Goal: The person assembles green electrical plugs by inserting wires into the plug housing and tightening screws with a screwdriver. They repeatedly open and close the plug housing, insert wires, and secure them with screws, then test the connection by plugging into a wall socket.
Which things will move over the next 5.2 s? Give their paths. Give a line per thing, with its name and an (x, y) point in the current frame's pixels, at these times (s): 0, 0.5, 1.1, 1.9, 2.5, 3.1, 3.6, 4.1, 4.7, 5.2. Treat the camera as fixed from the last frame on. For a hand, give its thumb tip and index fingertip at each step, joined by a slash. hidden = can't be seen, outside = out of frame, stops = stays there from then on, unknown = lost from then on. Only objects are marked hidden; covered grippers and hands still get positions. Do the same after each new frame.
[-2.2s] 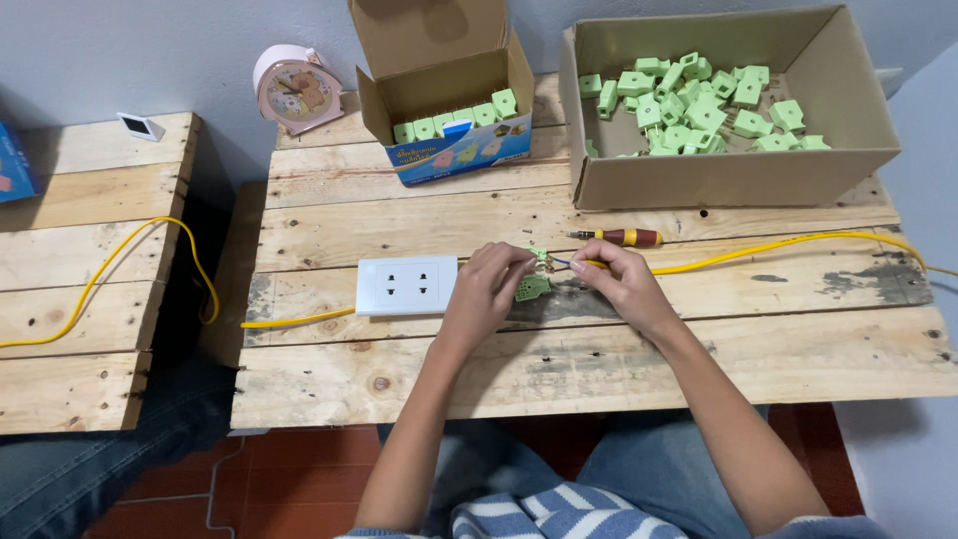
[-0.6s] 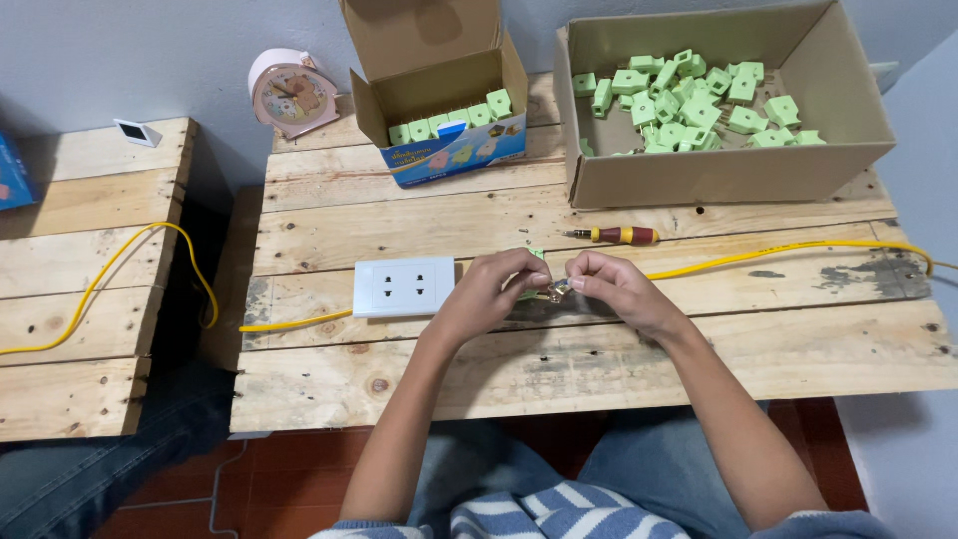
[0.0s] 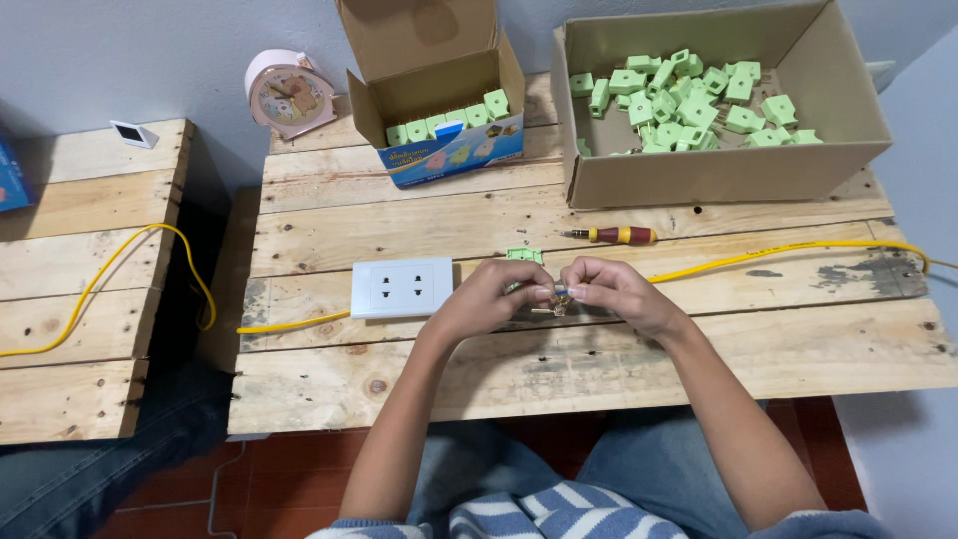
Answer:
yellow electrical cable: (751, 255) (754, 244) (751, 243) (756, 241) (733, 206) (740, 190) stops
red and yellow screwdriver: (612, 234) (612, 234) (612, 234) (612, 234) (612, 234) (591, 231) (560, 228) (565, 221) stops
brass plug pin: (549, 295) (497, 255) (484, 238) (484, 238) (484, 238) hidden hidden hidden hidden hidden
brass plug pin: (555, 310) (560, 277) (552, 267) (522, 234) (481, 167) (509, 192) (521, 201) stops
left hand: (550, 291)/(554, 296) (486, 236)/(488, 242) (542, 271)/(545, 257) (520, 237)/(524, 234) (477, 179)/(469, 163) (504, 197)/(500, 186) (514, 205)/(514, 197) (517, 207)/(518, 198) stops
right hand: (569, 292)/(566, 294) (578, 264)/(571, 265) (582, 257)/(576, 260) (575, 243)/(575, 239) (536, 209)/(536, 208) (584, 242)/(589, 232) (554, 234)/(554, 228) (563, 228)/(563, 221) stops

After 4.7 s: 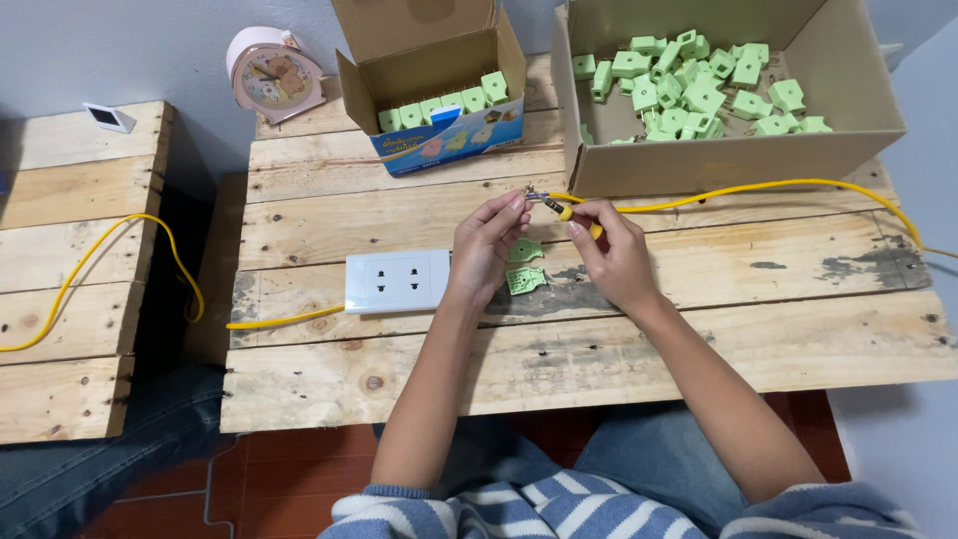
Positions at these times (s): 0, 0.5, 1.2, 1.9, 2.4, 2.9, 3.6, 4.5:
red and yellow screwdriver: (576, 219) (580, 217) (584, 215) (585, 207) (590, 202) (586, 205) stops
right hand: (570, 225)/(571, 215) (570, 224)/(573, 215) (577, 221)/(579, 209) (610, 217)/(610, 204) (623, 196)/(623, 190) (604, 209)/(609, 194) (611, 201)/(599, 205) (607, 206)/(607, 204)

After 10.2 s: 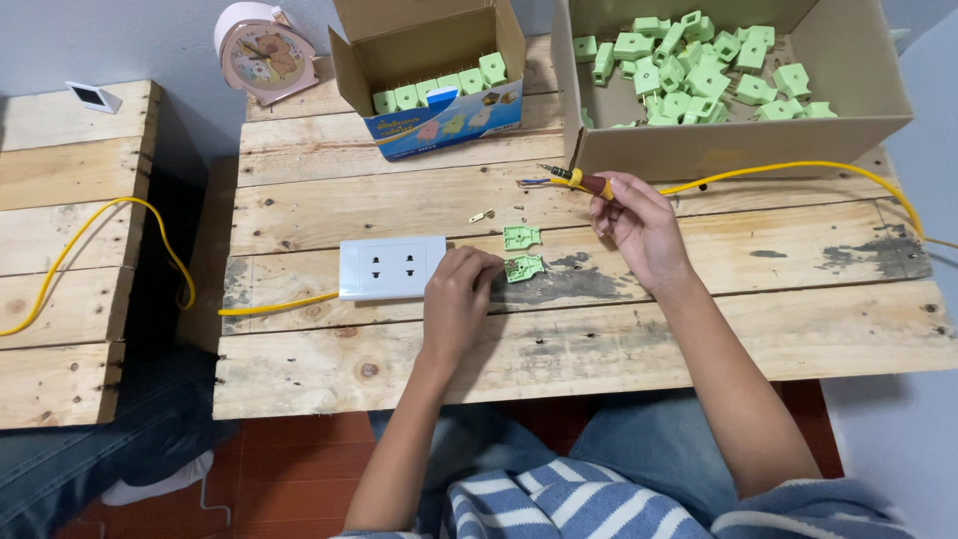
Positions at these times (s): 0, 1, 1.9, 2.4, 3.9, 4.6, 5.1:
red and yellow screwdriver: (588, 183) (585, 180) (565, 204) (564, 207) (570, 194) (572, 192) (568, 199)
brass plug pin: (481, 216) (482, 214) (501, 177) (508, 185) stops
left hand: (493, 268)/(501, 267) (472, 242)/(477, 229) (498, 182)/(502, 173) (509, 191)/(511, 182) (513, 192)/(512, 182) (519, 198)/(516, 185) (519, 199)/(514, 186)
right hand: (618, 182)/(599, 171) (617, 181)/(594, 169) (565, 220)/(568, 200) (566, 222)/(569, 201) (596, 195)/(596, 185) (602, 187)/(592, 199) (592, 189)/(576, 206)

